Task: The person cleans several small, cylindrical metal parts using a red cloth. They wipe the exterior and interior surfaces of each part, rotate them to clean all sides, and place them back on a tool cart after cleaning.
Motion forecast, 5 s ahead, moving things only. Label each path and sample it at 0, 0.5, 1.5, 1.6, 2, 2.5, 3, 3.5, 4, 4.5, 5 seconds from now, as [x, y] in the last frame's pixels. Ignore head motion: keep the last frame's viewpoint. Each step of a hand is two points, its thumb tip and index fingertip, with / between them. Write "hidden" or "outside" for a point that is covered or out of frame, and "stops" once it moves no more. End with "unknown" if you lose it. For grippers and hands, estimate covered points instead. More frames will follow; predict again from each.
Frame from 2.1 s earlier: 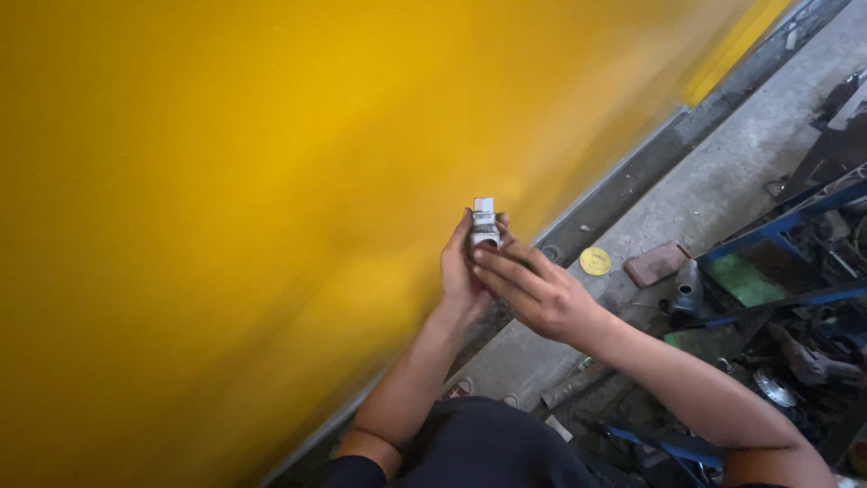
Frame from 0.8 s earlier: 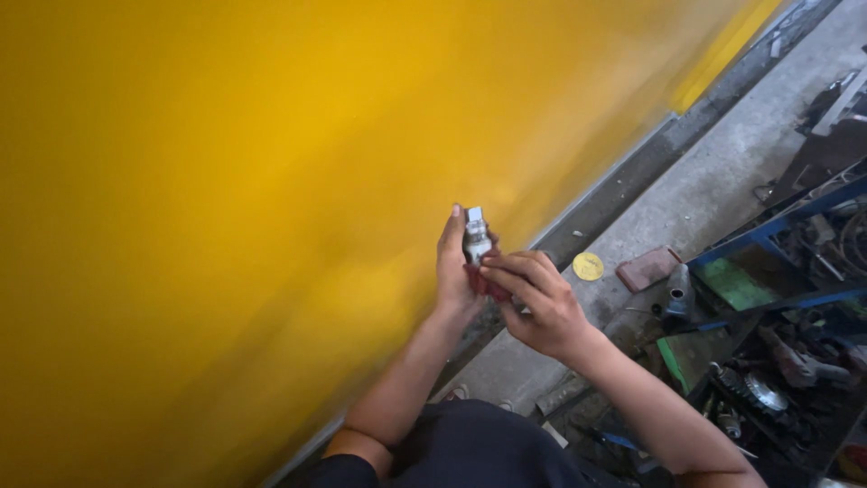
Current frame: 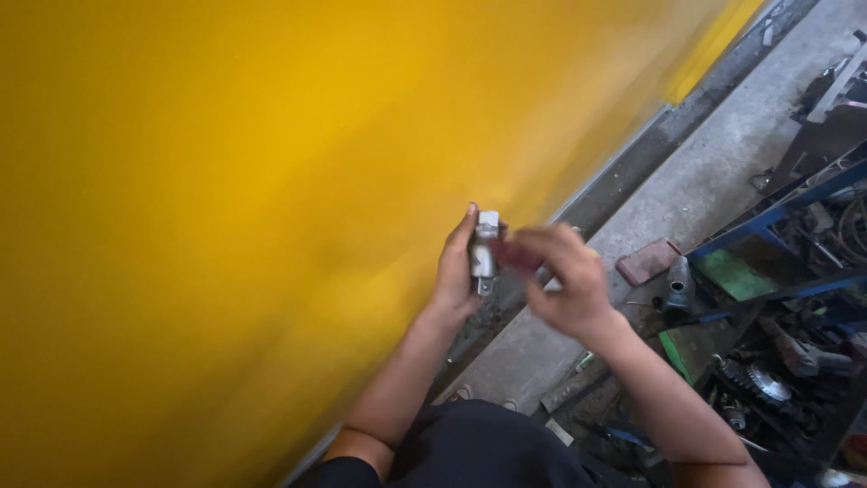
red cloth: [515, 253] [503, 253] [507, 256] [510, 265] [492, 282] [496, 290] [491, 281] [493, 281] [493, 274] [497, 286] [549, 264]
steel socket adapter with cross hole: [485, 252] [491, 257] [474, 244] [466, 240] [461, 238] [463, 241] [461, 241] [467, 246] [467, 243] [479, 251] [467, 243]
left hand: [467, 210]/[493, 224] [471, 213]/[499, 223] [458, 203]/[481, 222] [451, 205]/[470, 218] [436, 201]/[459, 212] [439, 203]/[458, 216] [431, 205]/[452, 217] [439, 212]/[461, 222] [437, 209]/[462, 220] [458, 215]/[474, 228] [433, 197]/[456, 208]
right hand: [515, 273]/[504, 249] [517, 268]/[499, 237] [503, 260]/[506, 237] [502, 273]/[504, 248] [496, 288]/[491, 266] [500, 298]/[495, 274] [497, 285]/[487, 265] [504, 284]/[492, 270] [511, 284]/[494, 259] [511, 303]/[489, 273] [543, 274]/[544, 248]

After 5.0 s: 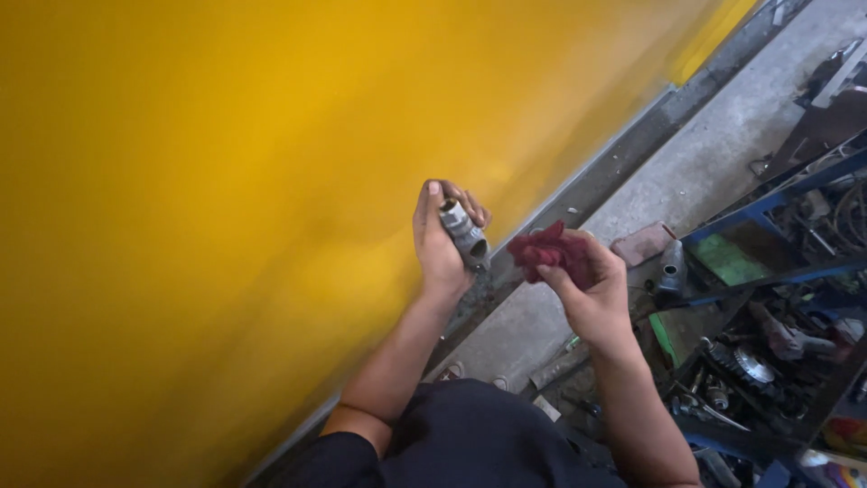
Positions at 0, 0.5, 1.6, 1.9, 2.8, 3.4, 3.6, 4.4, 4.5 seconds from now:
red cloth: [549, 255] [500, 271] [525, 272] [504, 276] [517, 253] [507, 285] [494, 301] [522, 267] [505, 295]
steel socket adapter with cross hole: [465, 233] [483, 239] [484, 238] [472, 234] [490, 241] [492, 263] [482, 254] [493, 264] [486, 251]
left hand: [430, 185]/[454, 197] [461, 199]/[482, 215] [438, 200]/[480, 212] [439, 211]/[476, 214] [480, 229]/[496, 237] [482, 229]/[495, 248] [457, 222]/[481, 238] [473, 213]/[504, 236] [466, 208]/[496, 234]
right hand: [542, 265]/[544, 239] [518, 285]/[501, 256] [495, 283]/[508, 257] [507, 291]/[506, 266] [515, 270]/[521, 234] [508, 296]/[514, 280] [496, 321]/[497, 297] [511, 281]/[513, 258] [502, 297]/[502, 278]

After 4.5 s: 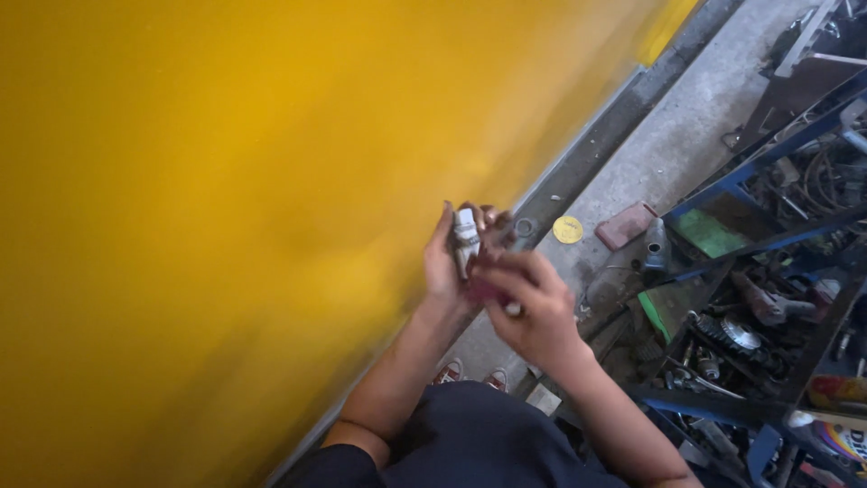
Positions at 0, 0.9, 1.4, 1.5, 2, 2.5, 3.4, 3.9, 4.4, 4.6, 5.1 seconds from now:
red cloth: [489, 285] [504, 292] [555, 305] [558, 312] [606, 347] [611, 362] [589, 356] [605, 340] [611, 329] [601, 335] [621, 330]
steel socket adapter with cross hole: [467, 243] [478, 265] [546, 286] [554, 286] [615, 325] [621, 335] [595, 336] [564, 318] [558, 340] [557, 335] [585, 325]
left hand: [444, 202]/[476, 226] [489, 242]/[498, 252] [553, 262]/[584, 270] [558, 259]/[597, 275] [637, 295]/[673, 322] [652, 320]/[682, 344] [620, 334]/[644, 331] [583, 304]/[574, 329] [564, 327]/[578, 320] [574, 311]/[583, 307] [610, 345]/[615, 324]
right hand: [487, 287]/[484, 268] [508, 285]/[493, 281] [565, 292]/[549, 285] [571, 297]/[556, 292] [620, 337]/[608, 322] [621, 351]/[615, 340] [604, 331]/[573, 331] [605, 329]/[602, 331] [603, 317]/[610, 321] [593, 323]/[603, 322] [612, 322]/[626, 325]

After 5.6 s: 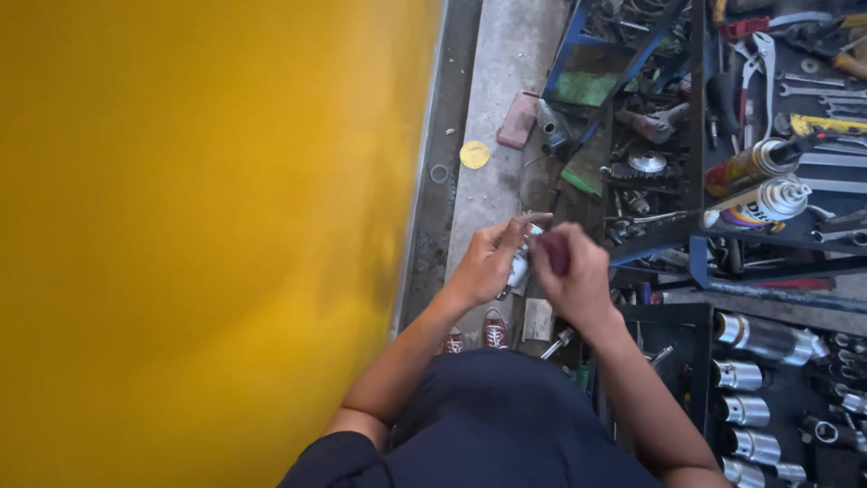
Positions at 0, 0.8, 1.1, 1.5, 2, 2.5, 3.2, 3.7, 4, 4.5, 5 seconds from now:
red cloth: [553, 252] [541, 228] [550, 236] [555, 249] [577, 250] [562, 280] [625, 263] [777, 346] [814, 397] [832, 418] [792, 405]
steel socket adapter with cross hole: [519, 263] [519, 252] [522, 247] [533, 241] [547, 255] [524, 290] [595, 262] [716, 336] [756, 388] [765, 377] [765, 377]
left hand: [522, 221]/[548, 220] [535, 246]/[514, 210] [540, 252]/[513, 208] [537, 248]/[533, 235] [530, 239]/[535, 252] [534, 267]/[537, 299] [596, 281]/[588, 245] [694, 350]/[721, 320] [740, 399]/[763, 371] [701, 426]/[728, 412] [687, 410]/[713, 410]
right hand: [532, 246]/[547, 239] [538, 230]/[529, 226] [549, 238]/[541, 227] [552, 241]/[541, 238] [598, 239]/[602, 227] [563, 281]/[555, 268] [638, 244]/[620, 271] [766, 323]/[758, 339] [797, 376]/[789, 398] [805, 394]/[812, 415] [770, 388]/[782, 415]

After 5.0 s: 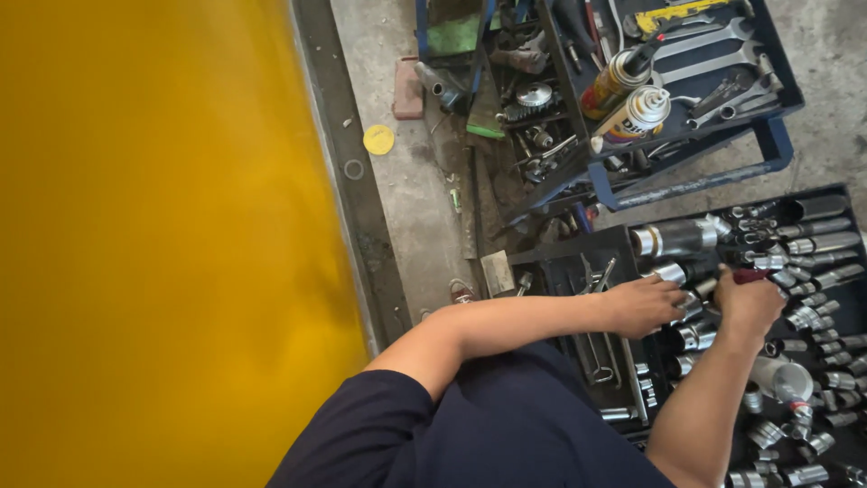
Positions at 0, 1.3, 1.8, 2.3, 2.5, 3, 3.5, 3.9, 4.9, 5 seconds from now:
red cloth: [748, 277] [722, 307] [763, 313] [747, 290] [686, 265] [541, 230] [368, 232] [274, 302] [247, 400] [250, 394]
large chrome hex socket: [696, 336] [702, 308] [743, 287] [703, 263] [650, 266] [508, 259] [337, 278] [262, 327] [251, 421] [257, 424]
left hand: [656, 327]/[678, 318] [670, 319]/[702, 306] [684, 323]/[723, 287] [657, 237]/[666, 242] [627, 229]/[636, 244] [509, 200]/[523, 214] [344, 216]/[365, 216] [248, 281]/[269, 271] [236, 372]/[253, 341] [243, 372]/[256, 343]
right hand: [724, 269]/[743, 288] [702, 304]/[714, 308] [738, 300]/[737, 314] [722, 274]/[721, 271] [665, 252]/[675, 255] [519, 237]/[537, 221] [349, 253]/[368, 233] [268, 328]/[256, 298] [251, 383]/[187, 392] [259, 381]/[201, 402]

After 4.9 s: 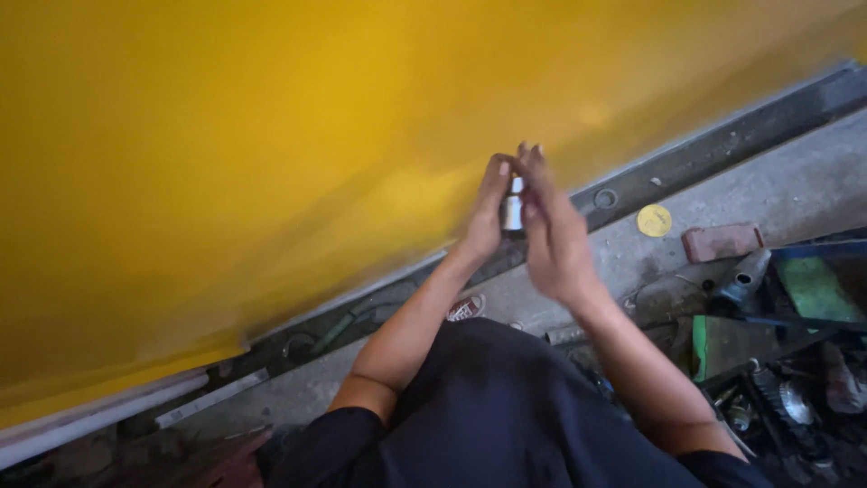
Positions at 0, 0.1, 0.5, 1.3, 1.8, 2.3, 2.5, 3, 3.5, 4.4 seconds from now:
red cloth: [528, 197] [528, 196] [524, 198] [516, 226] [510, 244] [523, 207] [521, 251] hidden hidden hidden
large chrome hex socket: [513, 205] [516, 211] [505, 217] [537, 236] [494, 239] [508, 236] [507, 257] [504, 261] [512, 276] [514, 244]
left hand: [506, 167]/[523, 173] [507, 173]/[522, 176] [488, 194]/[489, 182] [531, 226]/[540, 220] [474, 214]/[507, 202] [486, 208]/[516, 222] [496, 218]/[511, 241] [483, 230]/[502, 245] [506, 284]/[505, 255] [519, 246]/[515, 225]
right hand: [545, 198]/[541, 146] [539, 202]/[524, 157] [530, 207]/[523, 164] [587, 208]/[579, 195] [527, 229]/[506, 222] [553, 202]/[539, 190] [526, 235]/[526, 212] [507, 255]/[507, 242] [525, 276]/[508, 256] [503, 266]/[530, 227]

